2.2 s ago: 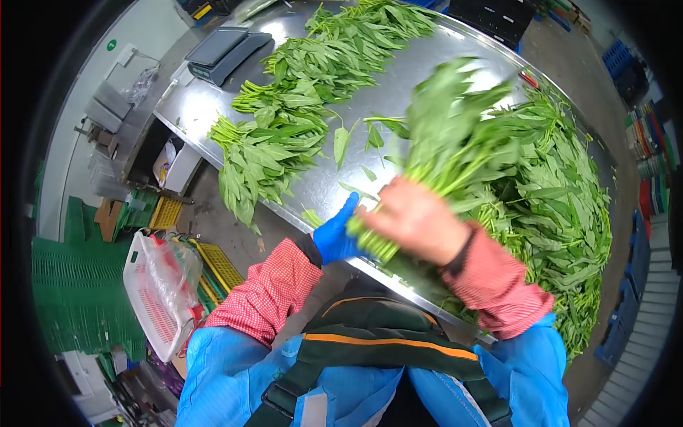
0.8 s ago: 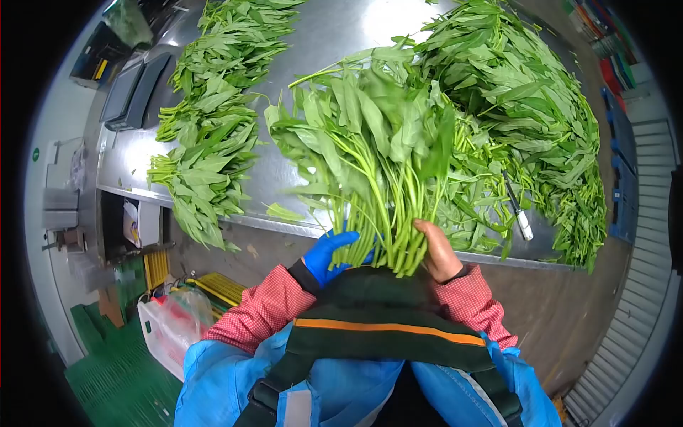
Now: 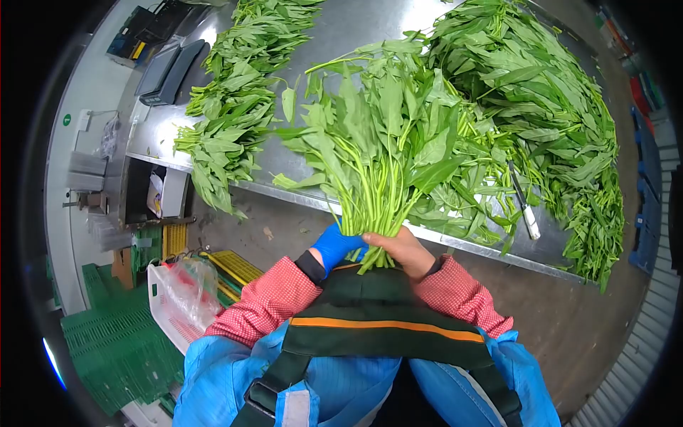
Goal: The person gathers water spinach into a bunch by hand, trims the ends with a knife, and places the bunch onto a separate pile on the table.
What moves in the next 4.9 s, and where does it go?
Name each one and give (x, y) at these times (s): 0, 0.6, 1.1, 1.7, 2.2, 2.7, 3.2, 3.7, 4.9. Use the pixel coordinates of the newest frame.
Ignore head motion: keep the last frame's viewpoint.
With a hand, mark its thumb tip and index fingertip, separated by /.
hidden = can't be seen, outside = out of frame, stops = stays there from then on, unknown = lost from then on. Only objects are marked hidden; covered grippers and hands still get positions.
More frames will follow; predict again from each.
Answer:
water spinach bunch: (376, 165) (385, 114) (339, 145) (350, 138) (353, 144) (357, 146) (357, 105) (366, 142) (328, 155)
left hand: (368, 235)/(368, 229) (316, 188)/(329, 180) (314, 199)/(328, 194) (326, 204)/(334, 196) (337, 209)/(343, 204) (334, 210)/(340, 206) (299, 174)/(313, 166) (343, 226)/(351, 206) (342, 232)/(359, 223)
right hand: (371, 236)/(365, 225) (425, 151)/(418, 144) (338, 204)/(339, 203) (350, 199)/(349, 199) (351, 203)/(353, 200) (364, 206)/(367, 205) (439, 154)/(454, 145) (346, 205)/(354, 209) (342, 211)/(354, 205)

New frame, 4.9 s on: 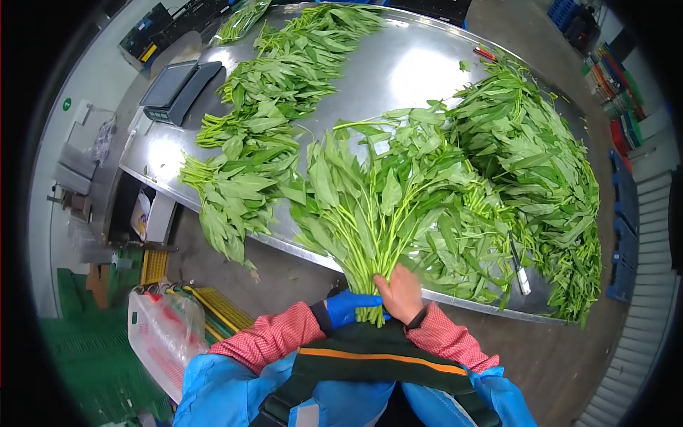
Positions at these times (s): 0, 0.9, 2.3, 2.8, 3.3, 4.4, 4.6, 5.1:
water spinach bunch: (363, 224) (366, 231) (363, 225) (373, 228) (396, 220) (378, 161) (383, 170) (360, 141)
left hand: (376, 299)/(387, 289) (379, 313)/(381, 304) (381, 312)/(382, 297) (387, 312)/(389, 296) (300, 233)/(309, 199) (284, 205)/(286, 181) (281, 182)/(297, 146) (284, 134)/(297, 112)
right hand: (375, 279)/(383, 272) (405, 254)/(404, 252) (406, 248)/(401, 239) (447, 228)/(446, 224) (448, 234)/(448, 237) (425, 286)/(432, 255) (397, 335)/(390, 313) (356, 165)/(361, 160)

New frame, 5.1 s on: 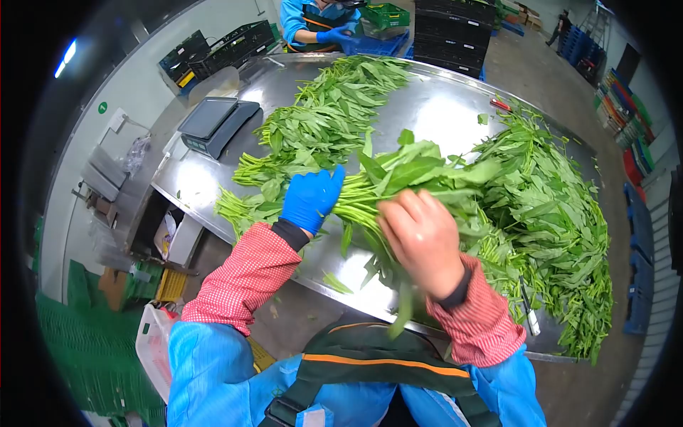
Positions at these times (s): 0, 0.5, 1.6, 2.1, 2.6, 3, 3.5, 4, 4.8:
water spinach bunch: (390, 197) (397, 208) (365, 135) (397, 168) (391, 146) (424, 98) (420, 114) stops
curved knife with silver handle: (529, 311) (529, 311) (529, 311) (529, 311) (529, 311) (529, 311) (529, 311) (529, 311) (590, 332)
heap of loose leaves and stem trimmings: (491, 267) (491, 267) (491, 267) (491, 267) (491, 267) (491, 267) (491, 267) (468, 263) (503, 316)
left hand: (324, 186)/(337, 167) (341, 184)/(353, 170) (339, 190)/(337, 196) (329, 214)/(334, 222) (331, 138)/(348, 157) (339, 177)/(356, 182) (355, 190)/(362, 181) (399, 221)/(392, 188) (519, 342)/(540, 309)
right hand: (389, 220)/(393, 216) (379, 194)/(380, 193) (438, 144)/(453, 122) (339, 217)/(330, 160) (365, 138)/(343, 129) (394, 109)/(380, 102) (398, 143)/(407, 127) (392, 240)/(404, 229) (588, 335)/(586, 332)

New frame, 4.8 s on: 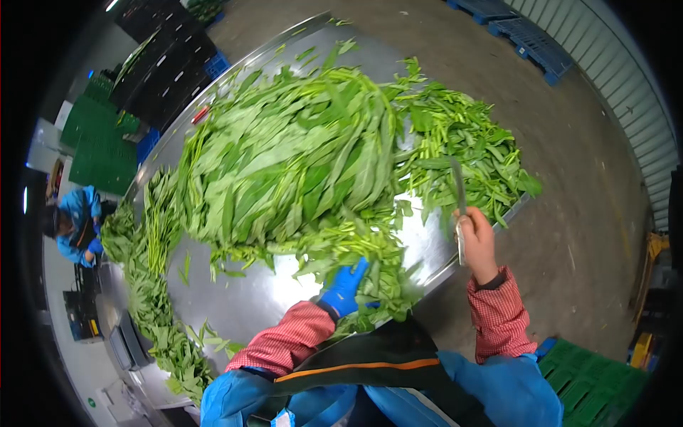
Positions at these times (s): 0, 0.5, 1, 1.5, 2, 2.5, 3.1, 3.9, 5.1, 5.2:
curved knife with silver handle: (461, 211) (482, 218) (395, 258) (316, 289) (316, 289) hidden hidden (283, 301) hidden hidden
water spinach bunch: hidden hidden hidden (367, 138) (409, 132) (285, 229) (164, 310) (240, 328) (216, 323) (221, 322)
heap of loose leaves and stem trimmings: (363, 272) (470, 182) (460, 190) stops
left hand: (377, 306)/(363, 257) (469, 180)/(460, 141) (330, 313)/(335, 301) (300, 314)/(303, 307) (301, 299)/(302, 291) (276, 237)/(275, 190) (177, 312)/(174, 305) (261, 318)/(261, 318) (167, 282)/(181, 269) (170, 285)/(186, 269)
right hand: (461, 220)/(454, 217) (481, 227)/(476, 221) (321, 270)/(320, 262) (345, 97)/(377, 80) (413, 106)/(408, 106) (303, 255)/(274, 195) (284, 290)/(279, 268) (301, 313)/(292, 303) (226, 338)/(221, 283) (227, 330)/(225, 284)

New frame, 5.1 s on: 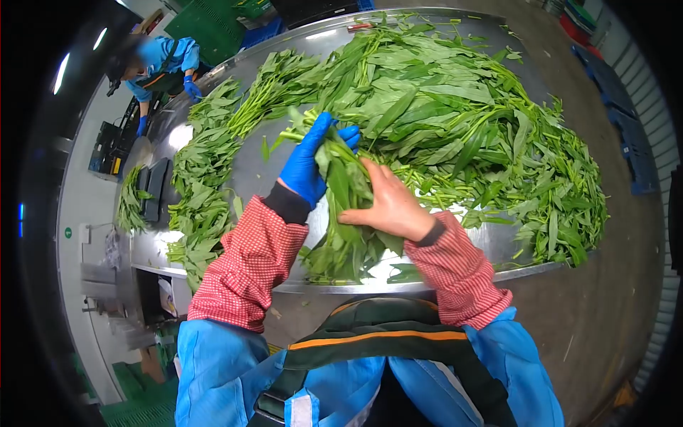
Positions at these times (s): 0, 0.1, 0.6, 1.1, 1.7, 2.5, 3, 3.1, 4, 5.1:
water spinach bunch: (344, 192) (343, 196) (351, 195) (310, 222) (307, 220) (312, 229) (310, 230) (307, 232) (313, 223) (307, 230)
left hand: (325, 118)/(343, 118) (329, 121)/(346, 122) (363, 233)/(329, 187) (291, 234)/(292, 205) (283, 236)/(282, 203) (299, 241)/(295, 210) (295, 240)/(297, 210) (287, 241)/(293, 212) (304, 245)/(301, 207) (300, 254)/(296, 224)
right hand: (345, 213)/(371, 158) (341, 207)/(359, 165) (354, 213)/(348, 186) (452, 158)/(437, 158) (404, 177)/(406, 176) (386, 179)/(382, 175) (394, 166)/(392, 163) (407, 164)/(405, 155) (357, 186)/(346, 181) (359, 221)/(357, 226)

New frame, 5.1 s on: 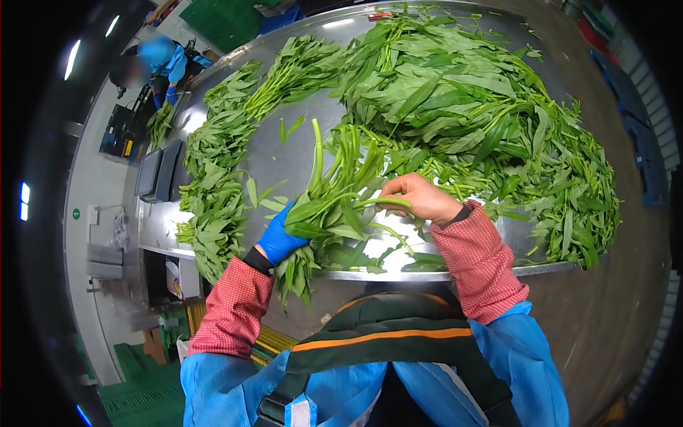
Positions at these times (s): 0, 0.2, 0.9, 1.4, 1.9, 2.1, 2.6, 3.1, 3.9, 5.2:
water spinach bunch: (323, 211) (316, 218) (316, 218) (316, 216) (306, 215) (300, 217) (325, 203) (305, 200) (319, 198) (310, 217)
left hand: (315, 236)/(312, 205) (308, 247)/(311, 222) (309, 251)/(318, 226) (309, 247)/(318, 221) (297, 247)/(315, 236) (293, 250)/(312, 238) (316, 233)/(307, 201) (294, 221)/(286, 195) (307, 219)/(300, 189) (308, 252)/(309, 233)
right hand: (379, 204)/(376, 209) (443, 169)/(439, 169) (440, 145)/(434, 150) (410, 153)/(412, 156) (358, 209)/(357, 179) (381, 169)/(373, 168) (343, 205)/(347, 201) (418, 157)/(411, 160) (359, 187)/(369, 183) (426, 138)/(417, 143)

